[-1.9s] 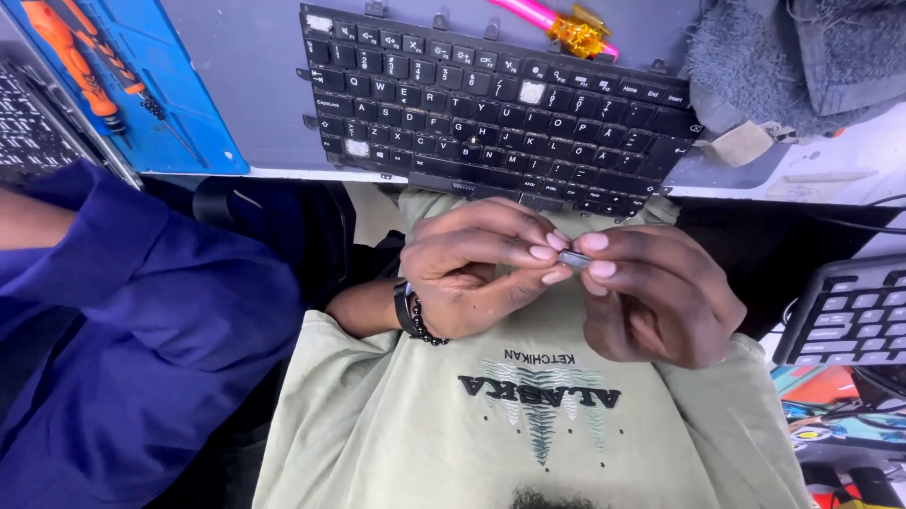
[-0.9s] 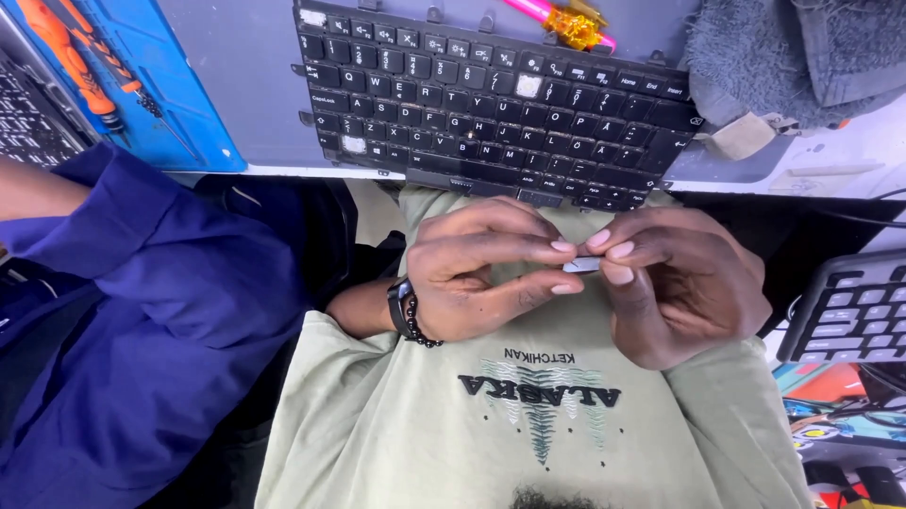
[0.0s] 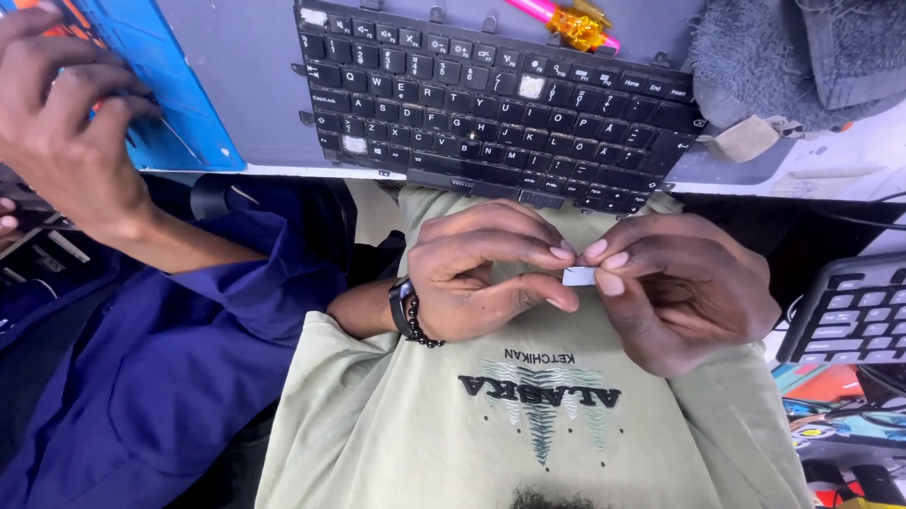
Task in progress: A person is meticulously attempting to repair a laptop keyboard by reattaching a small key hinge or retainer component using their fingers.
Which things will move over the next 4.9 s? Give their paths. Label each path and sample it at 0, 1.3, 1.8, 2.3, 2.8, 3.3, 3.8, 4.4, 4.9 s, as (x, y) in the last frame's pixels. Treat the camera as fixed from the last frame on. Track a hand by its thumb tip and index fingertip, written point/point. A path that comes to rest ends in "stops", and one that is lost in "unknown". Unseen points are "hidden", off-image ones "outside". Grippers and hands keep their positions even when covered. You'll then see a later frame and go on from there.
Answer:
small keycap with hinge: (579, 274) (578, 306) (578, 311) hidden hidden hidden hidden (591, 282) hidden
left hand: (571, 300)/(559, 257) (560, 308)/(552, 292) (571, 318)/(563, 298) (572, 321)/(582, 288) (573, 321)/(576, 293) (567, 313)/(568, 289) (563, 304)/(577, 281) (579, 297)/(582, 272) (574, 279)/(578, 255)
right hand: (599, 269)/(617, 264) (593, 317)/(615, 312) (576, 325)/(614, 340) (597, 320)/(622, 333) (593, 321)/(624, 321) (591, 311)/(612, 316) (587, 309)/(611, 313) (602, 287)/(619, 302) (589, 278)/(602, 280)

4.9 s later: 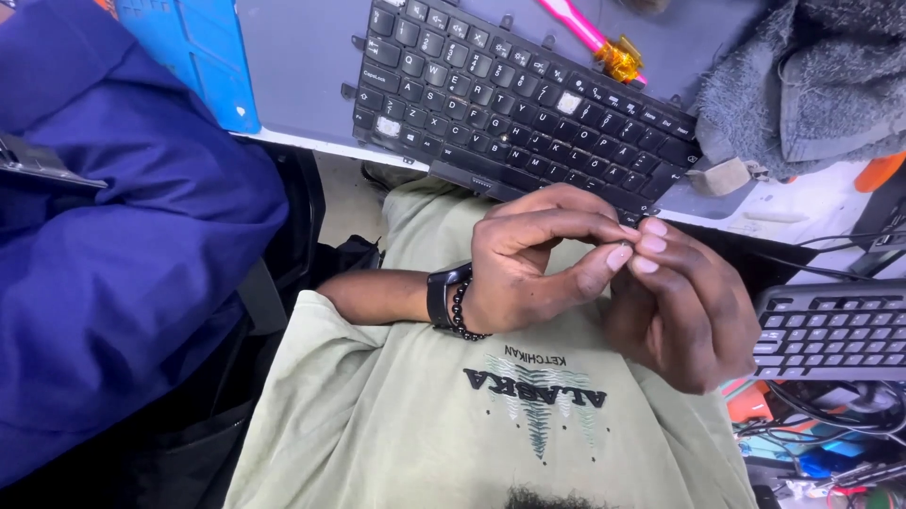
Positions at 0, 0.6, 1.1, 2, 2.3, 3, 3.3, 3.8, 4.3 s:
right hand: (635, 255)/(647, 258) (621, 249)/(636, 251) (629, 255)/(689, 309) (648, 257)/(695, 315) (655, 247)/(699, 327) (653, 266)/(696, 330) (646, 268)/(697, 338) (652, 268)/(692, 332) (639, 259)/(668, 316)

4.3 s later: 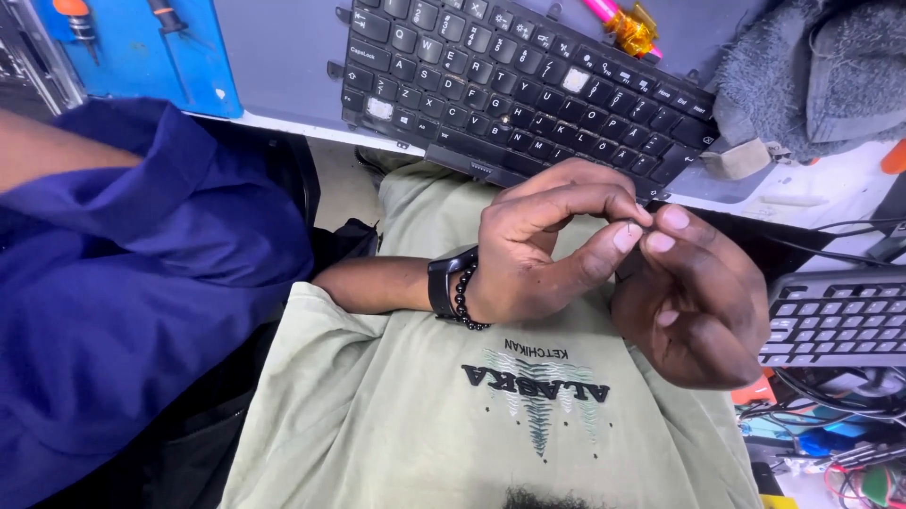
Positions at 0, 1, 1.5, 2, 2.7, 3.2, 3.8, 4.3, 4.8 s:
small keycap with hinge: (646, 228) (658, 230) (660, 230) (657, 232) (654, 236) (660, 232) (668, 207) (669, 220) (671, 234)
left hand: (631, 232)/(640, 216) (640, 236)/(653, 213) (652, 239)/(656, 214) (637, 224)/(647, 204) (642, 241)/(653, 220) (647, 235)/(654, 220) (649, 224)/(645, 199) (651, 209)/(645, 191) (661, 236)/(666, 213)
right hand: (656, 252)/(686, 315) (684, 256)/(709, 306) (687, 244)/(714, 296) (683, 246)/(691, 294) (686, 265)/(708, 317) (689, 250)/(693, 300) (691, 222)/(705, 282) (640, 216)/(670, 219) (663, 266)/(679, 250)

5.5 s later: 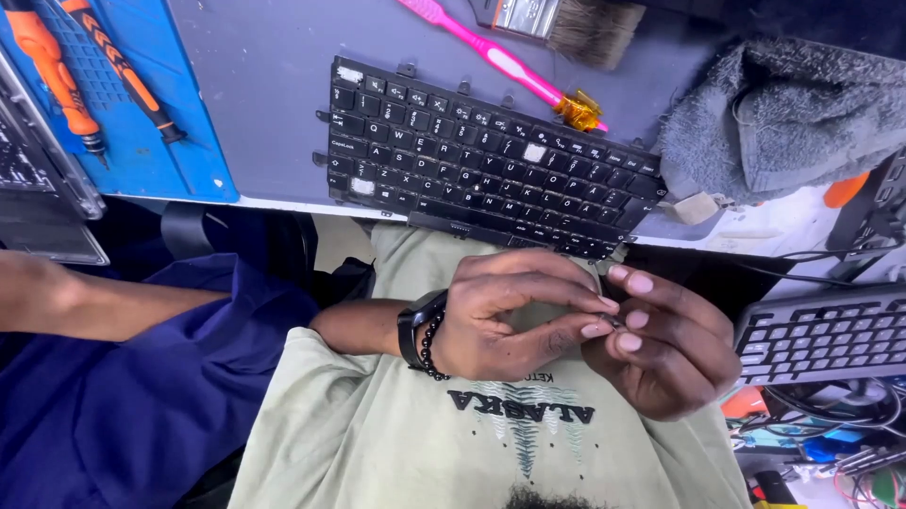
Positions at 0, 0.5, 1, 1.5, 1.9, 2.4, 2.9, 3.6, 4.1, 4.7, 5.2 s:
right hand: (599, 339)/(622, 330) (602, 340)/(622, 330) (613, 343)/(629, 339) (604, 327)/(640, 341) (593, 330)/(637, 336) (605, 329)/(636, 333) (589, 322)/(629, 328) (598, 323)/(640, 328) (606, 319)/(643, 326) (619, 312)/(644, 325) (636, 313)/(639, 321)

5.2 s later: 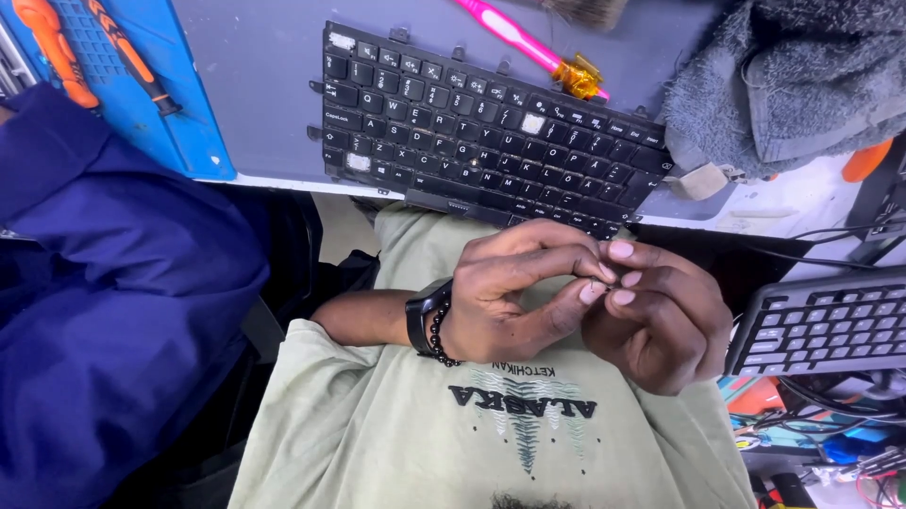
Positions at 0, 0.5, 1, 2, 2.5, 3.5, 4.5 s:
small keycap with hinge: (612, 286) (604, 278) (598, 284) (593, 280) (588, 274) (579, 286) (577, 275)
left hand: (592, 286)/(606, 272) (587, 282)/(597, 266) (584, 287)/(592, 270) (584, 283)/(588, 269) (590, 278)/(593, 263) (588, 288)/(589, 272) (584, 277)/(583, 271)
right hand: (626, 285)/(631, 295) (608, 282)/(632, 289) (606, 298)/(659, 338) (626, 282)/(614, 310) (606, 282)/(667, 322) (591, 306)/(642, 345) (609, 285)/(649, 338)

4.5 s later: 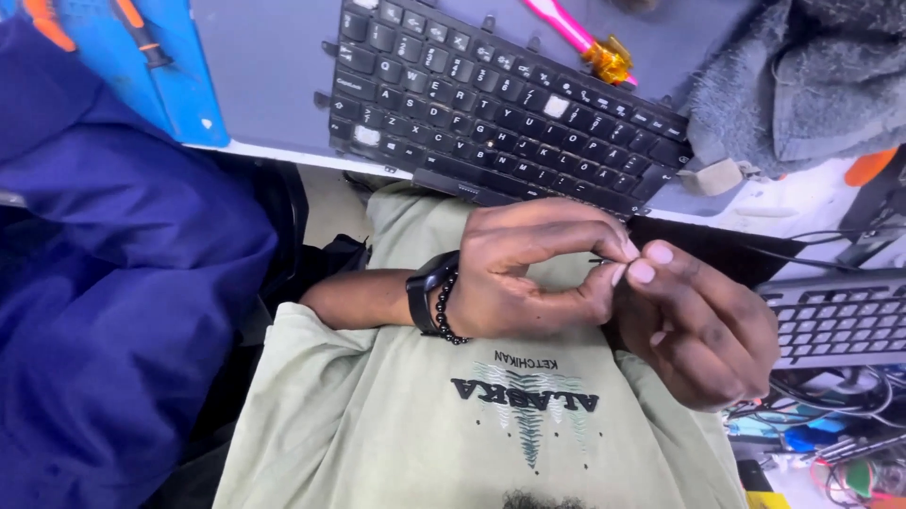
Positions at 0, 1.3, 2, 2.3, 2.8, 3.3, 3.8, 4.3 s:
small keycap with hinge: (606, 262) (617, 259) (494, 242) (477, 239) (454, 233) (438, 232) (586, 101) (786, 187)
black laptop keyboard: (507, 117) (507, 117) (507, 117) (507, 117) (507, 117) (507, 117) (501, 133) (511, 141)
left hand: (623, 264)/(622, 257) (616, 273)/(628, 238) (491, 252)/(490, 227) (474, 243)/(465, 221) (450, 233)/(453, 211) (429, 231)/(433, 208) (320, 167)/(313, 164) (379, 122)/(349, 91)
right hand: (633, 274)/(669, 330) (638, 268)/(698, 305) (505, 247)/(520, 221) (474, 254)/(488, 229) (445, 246)/(450, 218) (415, 235)/(417, 222) (583, 89)/(614, 77) (809, 180)/(828, 188)

